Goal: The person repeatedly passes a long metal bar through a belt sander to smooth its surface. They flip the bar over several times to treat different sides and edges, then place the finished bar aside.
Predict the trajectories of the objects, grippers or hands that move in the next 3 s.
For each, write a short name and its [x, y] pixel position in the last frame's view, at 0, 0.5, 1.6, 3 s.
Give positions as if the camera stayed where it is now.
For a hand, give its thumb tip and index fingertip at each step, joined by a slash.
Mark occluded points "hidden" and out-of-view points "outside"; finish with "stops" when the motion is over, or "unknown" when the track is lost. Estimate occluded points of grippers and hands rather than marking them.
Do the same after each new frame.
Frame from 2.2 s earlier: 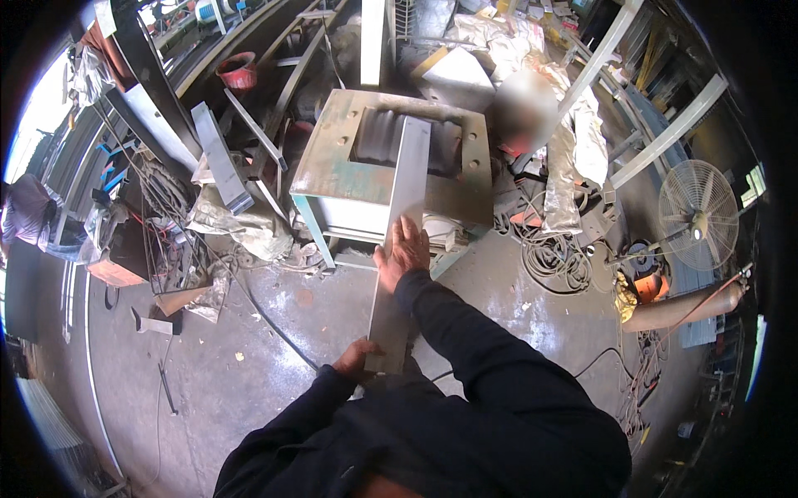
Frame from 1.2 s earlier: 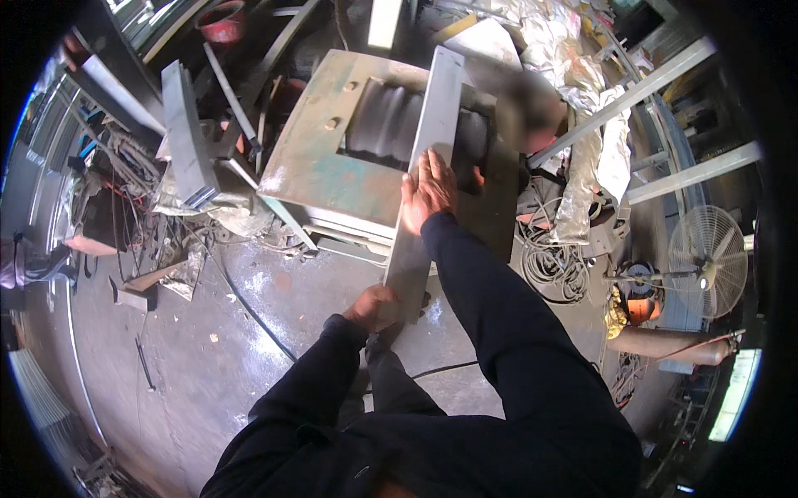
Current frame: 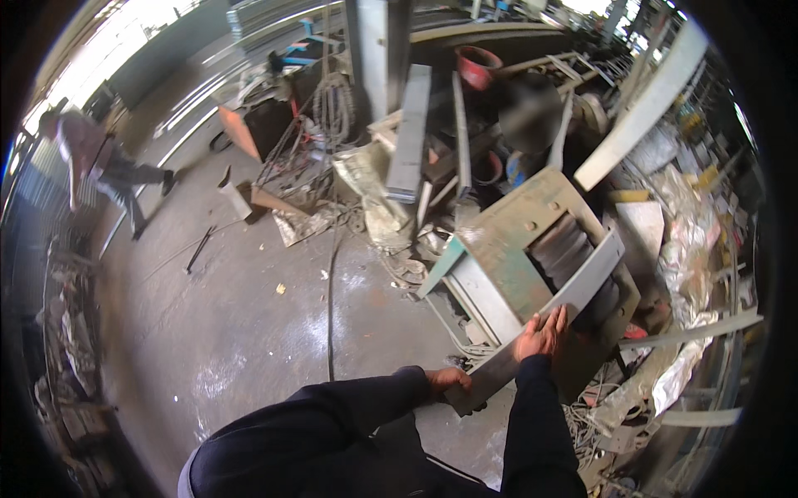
long flat silver metal bar: [546, 324] [577, 291] [454, 354] [459, 347]
left hand: [468, 394]/[475, 396] [506, 365]/[513, 358] [326, 408]/[334, 403] [279, 375]/[274, 350]
right hand: [538, 317]/[559, 308] [572, 280]/[589, 274] [419, 360]/[458, 357] [500, 370]/[512, 363]

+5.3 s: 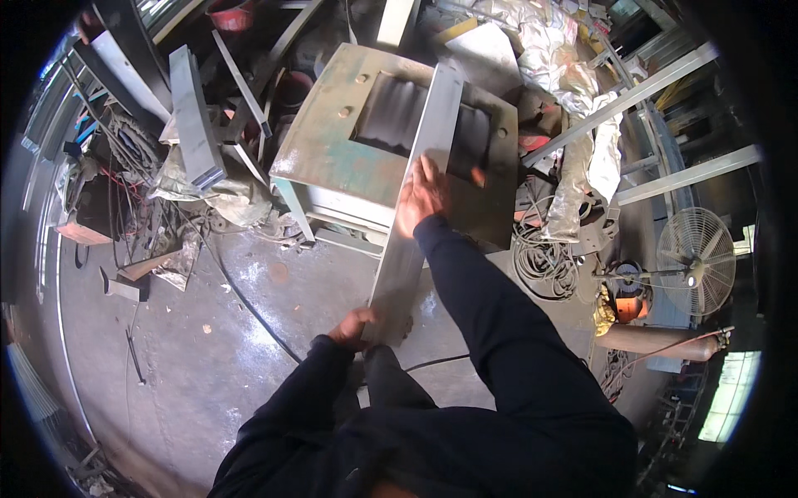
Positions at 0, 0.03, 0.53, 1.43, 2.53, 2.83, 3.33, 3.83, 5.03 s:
long flat silver metal bar: [418, 197] [415, 203] [370, 272] [346, 261] [349, 276] [375, 269] [408, 198] [424, 152] [426, 180]
left hand: [377, 330]/[383, 317] [374, 341]/[379, 326] [320, 397]/[323, 391] [271, 397]/[237, 370] [304, 394]/[304, 377] [335, 376]/[340, 360] [372, 301]/[375, 309] [398, 237]/[397, 245] [395, 274]/[395, 282]
right hand: [412, 178]/[419, 158] [410, 186]/[417, 166] [357, 272]/[377, 250] [344, 293]/[359, 273] [326, 318]/[333, 276] [347, 278]/[368, 247] [382, 200]/[406, 174] [406, 144]/[423, 125] [412, 178]/[422, 157]

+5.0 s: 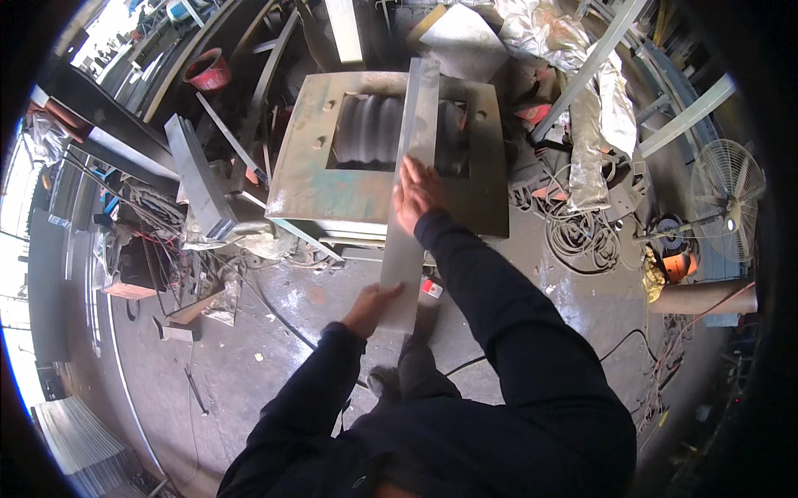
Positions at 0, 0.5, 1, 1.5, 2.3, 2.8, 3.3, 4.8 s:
long flat silver metal bar: [411, 187] [416, 165] [389, 261] [371, 296] [393, 270] [416, 165] [422, 189] [396, 222]
left hand: [399, 284]/[404, 291] [404, 255]/[409, 265] [372, 361]/[377, 364] [339, 400]/[329, 396] [351, 355]/[361, 366] [396, 240]/[409, 263] [401, 271]/[412, 284] [381, 340]/[381, 337]
right hand: [399, 188]/[405, 164] [403, 164]/[410, 141] [373, 275]/[380, 248] [341, 318]/[375, 296] [386, 276]/[399, 280] [410, 148]/[428, 146] [417, 179]/[432, 178] [369, 230]/[377, 205]

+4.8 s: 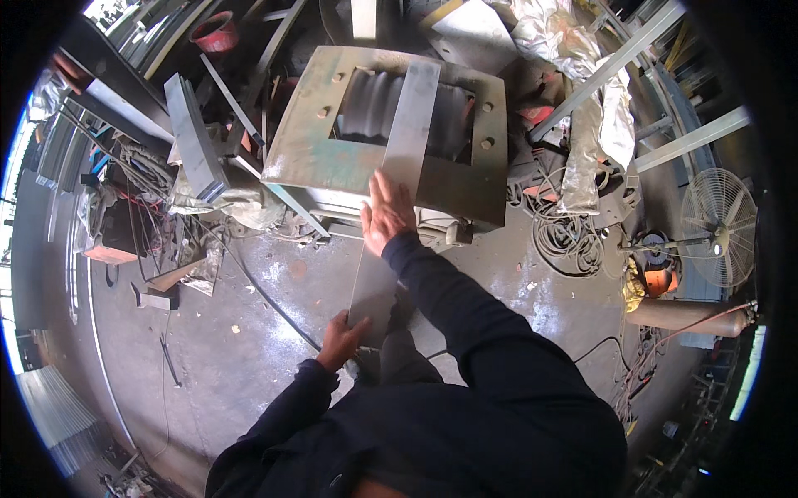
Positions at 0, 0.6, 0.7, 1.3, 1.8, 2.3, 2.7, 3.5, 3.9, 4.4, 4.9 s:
long flat silver metal bar: [393, 199] [401, 185] [398, 205] [384, 264] [406, 161] [413, 129] [402, 184] [367, 282] [388, 271] [411, 207] [426, 142]
left hand: [367, 318]/[366, 315] [376, 304]/[374, 307] [373, 324]/[371, 324] [359, 367]/[358, 365] [386, 266]/[385, 273] [396, 224]/[394, 231] [381, 297]/[379, 299] [345, 384]/[331, 380] [369, 395]/[345, 361] [402, 341]/[385, 320] [425, 259]/[415, 251]
right hand: [366, 204]/[376, 180] [378, 186]/[392, 162] [373, 211]/[388, 185] [359, 266]/[375, 238] [394, 149]/[398, 134] [404, 119]/[407, 102] [394, 186]/[395, 163] [340, 289]/[368, 265] [380, 283]/[393, 278] [403, 211]/[420, 203] [421, 143]/[435, 138]

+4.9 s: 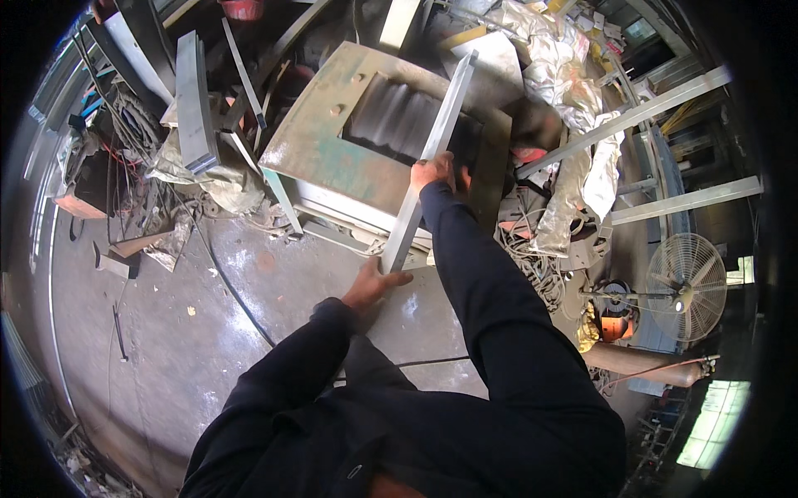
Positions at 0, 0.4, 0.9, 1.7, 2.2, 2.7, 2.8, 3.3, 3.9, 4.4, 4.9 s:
long flat silver metal bar: [429, 162] [409, 212] [367, 278] [387, 267] [408, 211] [398, 238] [394, 247] [373, 284] [400, 254] [405, 233] [423, 202]
left hand: [409, 276]/[396, 265] [381, 340]/[366, 318] [331, 400]/[309, 376] [335, 383]/[350, 375] [375, 318]/[384, 310] [361, 346]/[371, 340] [356, 356]/[365, 351] [322, 391]/[326, 384] [310, 365]/[296, 343] [352, 317]/[363, 334] [372, 276]/[387, 293]
right hand: [422, 161]/[436, 160] [398, 220]/[413, 216] [353, 286]/[371, 283] [364, 251]/[410, 228] [388, 198]/[426, 174] [376, 229]/[419, 203] [373, 239]/[416, 211] [351, 276]/[402, 257] [400, 258]/[394, 258] [403, 217]/[418, 217] [426, 173]/[441, 170]

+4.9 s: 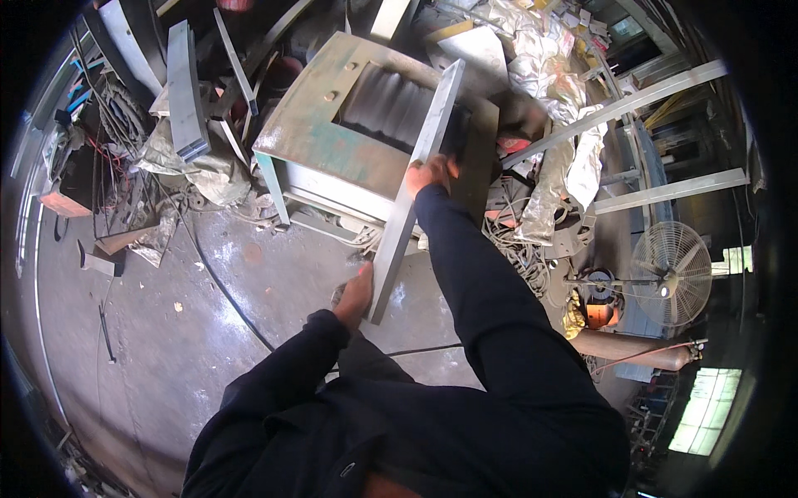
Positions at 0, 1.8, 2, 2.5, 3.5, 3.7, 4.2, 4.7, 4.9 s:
long flat silver metal bar: [414, 187] [329, 235] [336, 235] [334, 236] [365, 198] [348, 220] [331, 241] [389, 174] [387, 170]
left hand: [364, 261]/[379, 278] [249, 395]/[227, 369] [260, 395]/[232, 360] [281, 343]/[258, 337] [323, 301]/[305, 309] [305, 327]/[291, 330] [289, 351]/[279, 348] [363, 244]/[341, 256] [357, 246]/[334, 258]
right hand: [417, 159]/[431, 156] [304, 301]/[289, 272] [331, 282]/[298, 247] [349, 201]/[348, 206] [373, 170]/[382, 186] [352, 196]/[356, 216] [335, 233]/[338, 246] [399, 147]/[401, 175] [394, 150]/[395, 179]

